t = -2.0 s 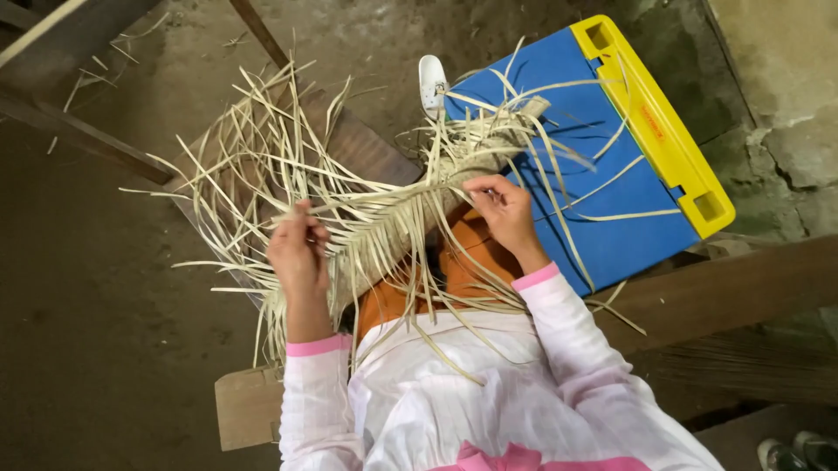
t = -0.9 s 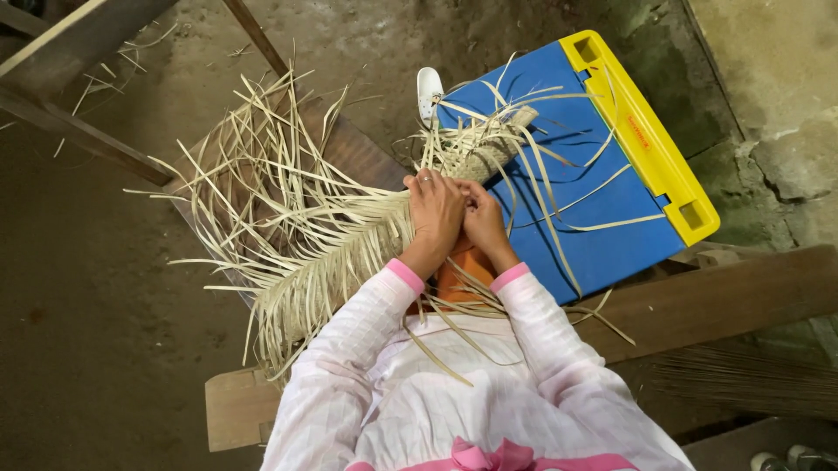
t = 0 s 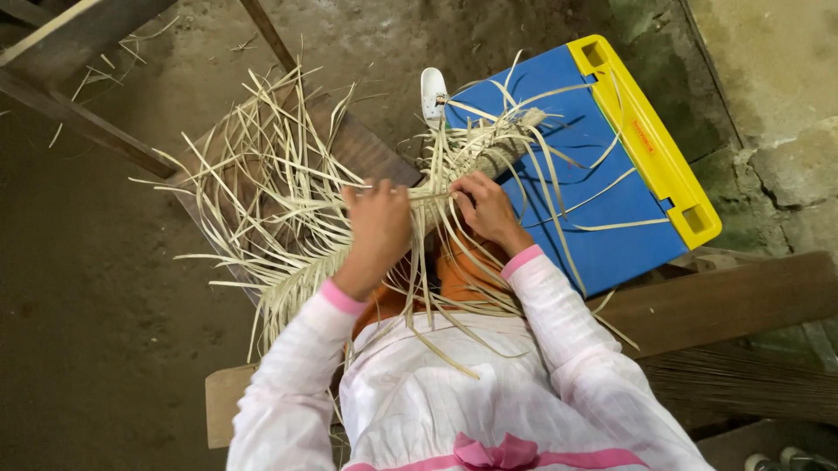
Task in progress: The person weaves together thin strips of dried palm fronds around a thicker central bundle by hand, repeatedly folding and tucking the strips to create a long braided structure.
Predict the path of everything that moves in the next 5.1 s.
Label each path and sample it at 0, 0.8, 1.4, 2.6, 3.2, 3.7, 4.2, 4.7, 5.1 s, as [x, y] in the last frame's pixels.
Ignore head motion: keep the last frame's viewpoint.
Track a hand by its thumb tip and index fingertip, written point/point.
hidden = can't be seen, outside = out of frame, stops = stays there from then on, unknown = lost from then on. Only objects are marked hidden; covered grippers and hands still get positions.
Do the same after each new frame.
left hand: [401, 203]/[400, 202] [366, 184]/[368, 189] [400, 205]/[399, 193] [413, 190]/[415, 196] [409, 197]/[414, 196] [420, 192]/[414, 196] [421, 191]/[415, 194] [425, 190]/[419, 200] [420, 208]/[419, 207]
right hand: [454, 195]/[449, 192] [451, 194]/[447, 188] [456, 187]/[449, 180] [425, 180]/[423, 171] [417, 180]/[424, 175] [418, 206]/[418, 203] [433, 202]/[431, 209] [425, 209]/[427, 205] [450, 151]/[450, 158]

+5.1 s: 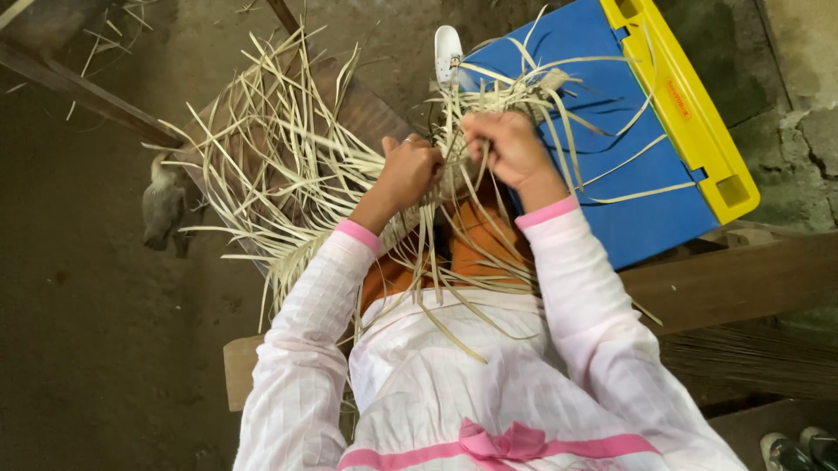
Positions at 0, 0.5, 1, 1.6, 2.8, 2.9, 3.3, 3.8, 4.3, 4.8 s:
left hand: [435, 180]/[434, 179] [440, 168]/[438, 172] [439, 165]/[437, 174] [442, 167]/[442, 173] [447, 178]/[442, 181] [448, 174]/[442, 178] stops
right hand: [467, 118]/[467, 126] [446, 149]/[451, 150] [443, 184]/[449, 176] [454, 175]/[453, 174] [478, 120]/[482, 125] [459, 130]/[480, 160] [451, 155]/[463, 157] [448, 155]/[452, 157] [456, 186]/[458, 176] [459, 181]/[460, 186]

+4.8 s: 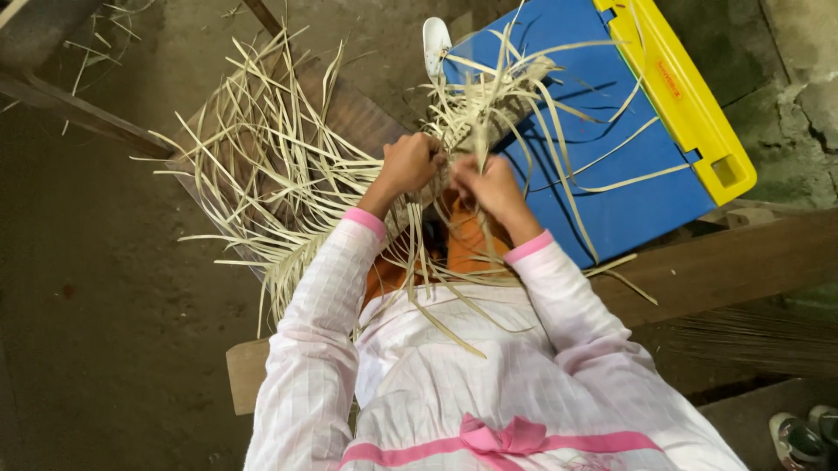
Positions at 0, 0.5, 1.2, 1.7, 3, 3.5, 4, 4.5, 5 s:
left hand: [441, 161]/[436, 169] [446, 159]/[434, 171] [443, 164]/[434, 174] [441, 164]/[431, 172] [446, 165]/[441, 172] [449, 166]/[438, 174] [449, 157]/[437, 168] [453, 138]/[447, 140] [451, 146]/[433, 160]
right hand: [452, 170]/[454, 175] [448, 175]/[449, 177] [460, 139]/[471, 142] [449, 148]/[455, 152] [449, 174]/[452, 181] [467, 149]/[470, 146] [456, 156]/[453, 150] stops

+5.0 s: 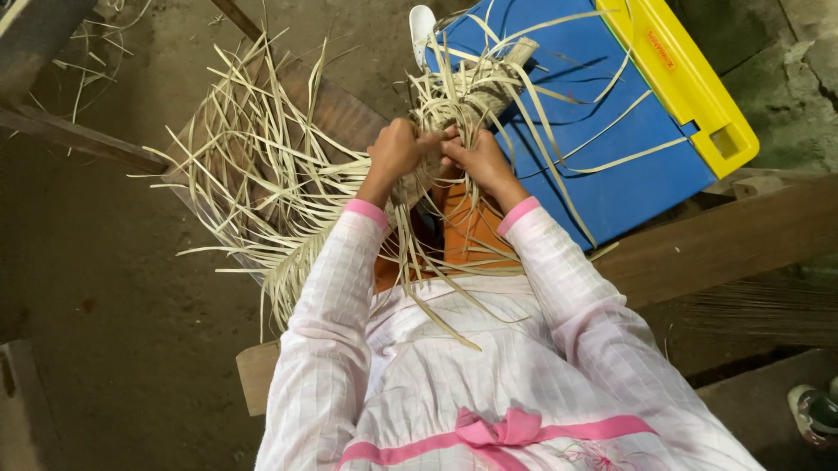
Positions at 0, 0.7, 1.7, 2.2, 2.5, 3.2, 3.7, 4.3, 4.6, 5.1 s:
woven palm frond bundle with loose strips: [411, 187] [416, 188] [416, 191] [412, 190] [412, 195] [400, 198] [390, 201] [401, 204] [410, 203] [414, 207]
left hand: [438, 138]/[422, 154] [426, 132]/[421, 140] [431, 154]/[419, 159] [428, 148]/[426, 160] [434, 155]/[424, 162] [429, 149]/[419, 160] [423, 60]/[439, 53] [424, 13]/[410, 17] [405, 8]/[400, 10] [489, 222]/[485, 214]
right hand: [440, 149]/[443, 138] [442, 145]/[440, 136] [433, 138]/[440, 138] [442, 175]/[444, 169] [445, 173]/[448, 164] [452, 182]/[456, 170] [462, 232]/[459, 217] [566, 347]/[555, 332] [579, 294]/[569, 278] [642, 292]/[613, 341]

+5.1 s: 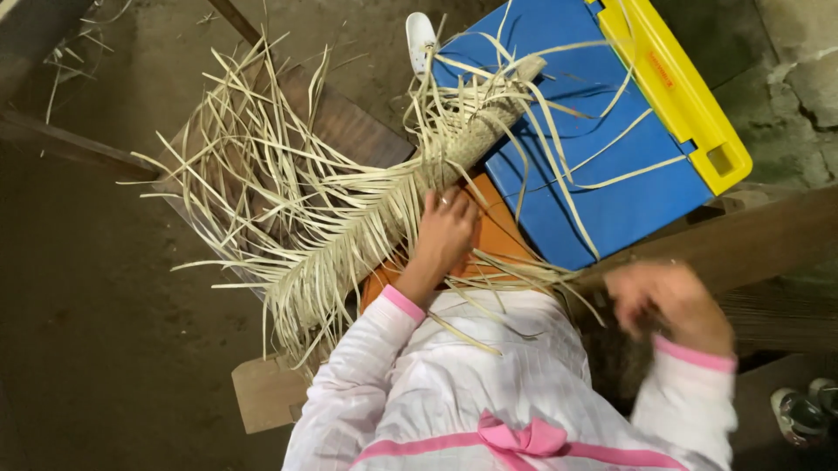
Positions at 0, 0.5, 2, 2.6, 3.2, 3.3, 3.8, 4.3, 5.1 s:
woven palm frond bundle with loose strips: [403, 203] [402, 194] [391, 182] [384, 178] [390, 179] [392, 175] [380, 173] [398, 178] [394, 178]
left hand: [478, 218]/[474, 211] [466, 164]/[465, 147] [456, 207]/[458, 199] [463, 237]/[475, 227] [465, 232]/[472, 225] [459, 224]/[469, 217] [392, 149]/[400, 138] [272, 175]/[271, 146] [456, 119]/[448, 123]
right hand: [629, 284]/[600, 333] [466, 160]/[462, 167] [473, 141]/[496, 172] [445, 117]/[447, 121] [449, 100]/[455, 108] [464, 87]/[464, 96] [369, 119]/[373, 134] [456, 137]/[458, 131] [449, 136]/[446, 121]

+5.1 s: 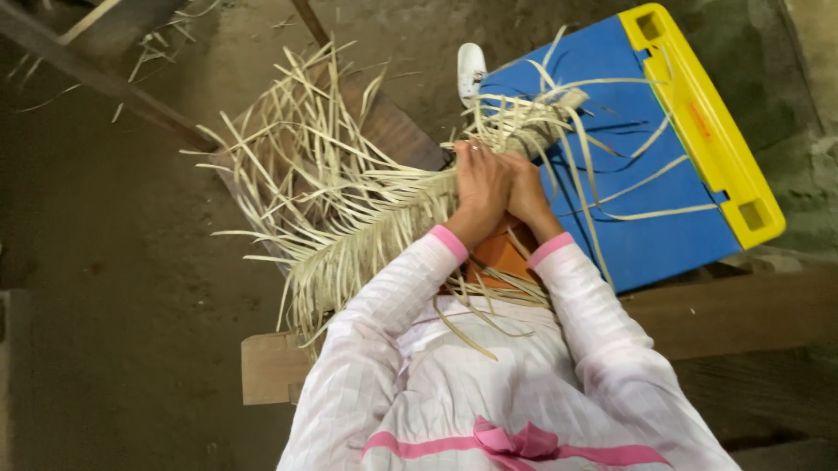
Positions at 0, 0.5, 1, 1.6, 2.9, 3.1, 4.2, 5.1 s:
left hand: [497, 162]/[488, 164] [494, 162]/[489, 164] [453, 173]/[452, 170] [383, 161]/[376, 154] [456, 162]/[455, 172] [448, 160]/[448, 169] [442, 179]/[446, 175] [456, 162]/[459, 169]
right hand: [487, 176]/[486, 161] [493, 168]/[491, 160] [490, 170]/[487, 166] [487, 169]/[485, 163] [483, 84]/[477, 73] unknown

